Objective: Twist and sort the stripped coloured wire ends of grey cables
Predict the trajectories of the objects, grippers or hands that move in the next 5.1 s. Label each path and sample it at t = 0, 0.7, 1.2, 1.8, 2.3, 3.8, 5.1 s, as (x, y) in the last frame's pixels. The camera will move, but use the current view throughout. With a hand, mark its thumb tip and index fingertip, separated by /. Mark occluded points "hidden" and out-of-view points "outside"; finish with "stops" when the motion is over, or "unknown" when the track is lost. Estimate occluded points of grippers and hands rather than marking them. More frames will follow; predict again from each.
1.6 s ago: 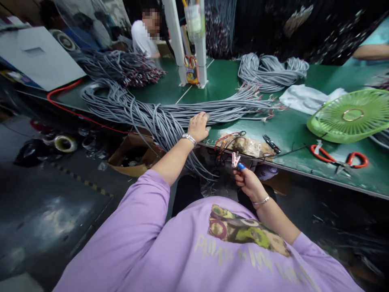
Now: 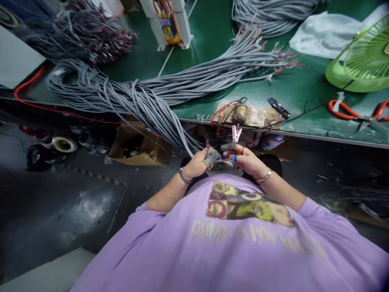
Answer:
bunch of grey cables with stripped ends: (211, 159) (214, 164) (219, 166) (217, 163) (222, 146) (221, 162) (214, 160)
left hand: (220, 155)/(215, 162) (222, 167)/(216, 169) (225, 170)/(222, 169) (223, 167)/(222, 166) (230, 147)/(228, 144) (225, 165)/(226, 161) (215, 164)/(220, 162)
right hand: (230, 160)/(223, 150) (226, 160)/(228, 163) (244, 157)/(248, 168) (243, 139)/(251, 149) (239, 128)/(237, 141) (243, 134)/(239, 145) (246, 145)/(244, 150)

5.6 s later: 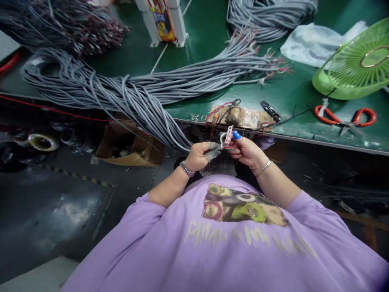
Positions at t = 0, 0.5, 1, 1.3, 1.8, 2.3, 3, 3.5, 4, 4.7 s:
bunch of grey cables with stripped ends: (216, 150) (218, 148) (221, 150) (220, 157) (216, 164) (216, 163) (216, 163) (216, 165) (217, 164) (217, 148)
left hand: (221, 153)/(221, 149) (224, 150)/(224, 147) (225, 153)/(226, 151) (223, 162)/(224, 160) (214, 165)/(215, 165) (214, 166)/(213, 165) (216, 166)/(215, 166) (215, 168)/(210, 170) (217, 168)/(215, 168) (221, 151)/(221, 149)
right hand: (232, 131)/(231, 143) (236, 120)/(229, 137) (237, 120)/(228, 136) (241, 125)/(233, 141) (223, 172)/(225, 164) (232, 145)/(230, 154) (228, 162)/(227, 163) (222, 152)/(229, 164) (221, 157)/(228, 159) (238, 126)/(229, 140)

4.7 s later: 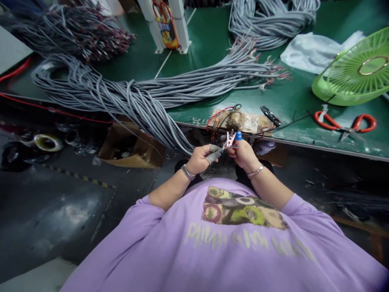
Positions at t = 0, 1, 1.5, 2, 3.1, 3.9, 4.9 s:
bunch of grey cables with stripped ends: (218, 152) (219, 159) (215, 166) (215, 164) (206, 158) (209, 165) (218, 157)
left hand: (222, 154)/(221, 152) (223, 162)/(223, 161) (216, 168)/(217, 166) (213, 167)/(214, 167) (210, 159)/(209, 162) (217, 167)/(208, 172) (220, 160)/(222, 157)
right hand: (238, 130)/(230, 144) (241, 131)/(230, 146) (232, 145)/(228, 155) (219, 165)/(222, 161) (224, 155)/(228, 159) (216, 166)/(216, 165) (234, 140)/(230, 150)

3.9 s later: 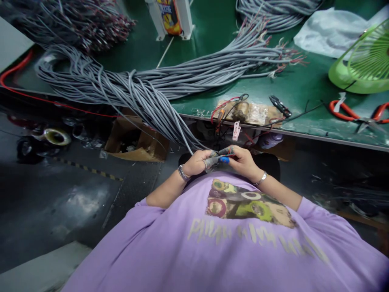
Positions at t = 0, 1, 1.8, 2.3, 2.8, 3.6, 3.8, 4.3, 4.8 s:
bunch of grey cables with stripped ends: (214, 158) (222, 150) (225, 153) (225, 150) (220, 163) hidden hidden hidden hidden
bunch of grey cables with stripped ends: hidden hidden hidden hidden hidden (209, 79) (215, 79) outside (257, 131)
left hand: (222, 160)/(213, 165) (225, 153)/(227, 150) (227, 155)/(229, 153) (227, 153)/(229, 150) (223, 167)/(223, 163) (214, 92)/(209, 80) (214, 91)/(213, 82) outside/(180, 13) (245, 130)/(247, 123)
right hand: (221, 159)/(220, 158) (240, 132)/(236, 142) (242, 120)/(233, 134) (242, 116)/(233, 131) (243, 130)/(238, 140) (317, 95)/(300, 102) (308, 98)/(297, 104) (305, 101)/(295, 106) (308, 101)/(298, 104)

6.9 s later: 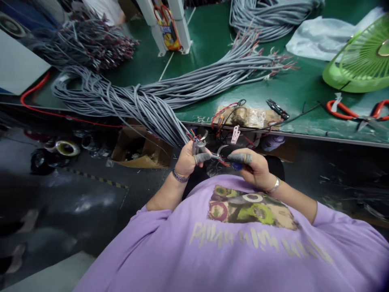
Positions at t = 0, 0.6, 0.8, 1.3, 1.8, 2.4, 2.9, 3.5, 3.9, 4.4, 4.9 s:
bunch of grey cables with stripped ends: (204, 155) (209, 164) (210, 161) (216, 144) (219, 146) (219, 147) (213, 158) (218, 145) (218, 146) (214, 157) (219, 156)
left hand: (212, 155)/(206, 153) (217, 174)/(210, 166) (217, 165)/(211, 160) (226, 142)/(218, 141) (231, 147)/(220, 142) (230, 149)/(221, 143) (221, 160)/(212, 157) (229, 144)/(222, 144) (230, 147)/(222, 146) (223, 161)/(217, 155) (226, 165)/(222, 156)
right hand: (234, 165)/(226, 160) (222, 163)/(232, 169) (238, 143)/(244, 153) (241, 128)/(240, 140) (242, 120)/(235, 137) (245, 124)/(234, 140) (244, 128)/(237, 143) (243, 119)/(232, 135) (245, 119)/(232, 135) (243, 129)/(234, 143) (234, 147)/(233, 153)

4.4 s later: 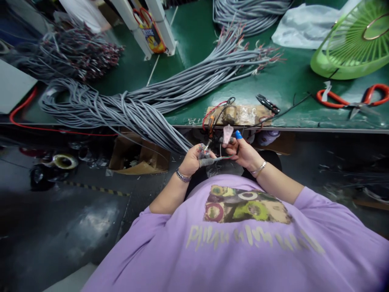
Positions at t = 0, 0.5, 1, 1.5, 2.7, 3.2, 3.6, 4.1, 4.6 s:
bunch of grey cables with stripped ends: (208, 159) (213, 157) (202, 156) (202, 156) (212, 164) (213, 148) (216, 149) (217, 149) (212, 164)
left hand: (217, 163)/(211, 157) (221, 166)/(216, 157) (204, 151)/(210, 159) (206, 153)/(202, 158) (218, 170)/(216, 167) (221, 149)/(219, 146) (224, 150)/(221, 149) (226, 150)/(222, 149) (218, 168)/(217, 163)
right hand: (235, 128)/(228, 142) (227, 148)/(227, 153) (224, 148)/(230, 152) (218, 165)/(215, 145) (219, 151)/(231, 157) (233, 118)/(227, 136) (232, 116)/(227, 133) (235, 117)/(226, 134) (239, 124)/(235, 141)

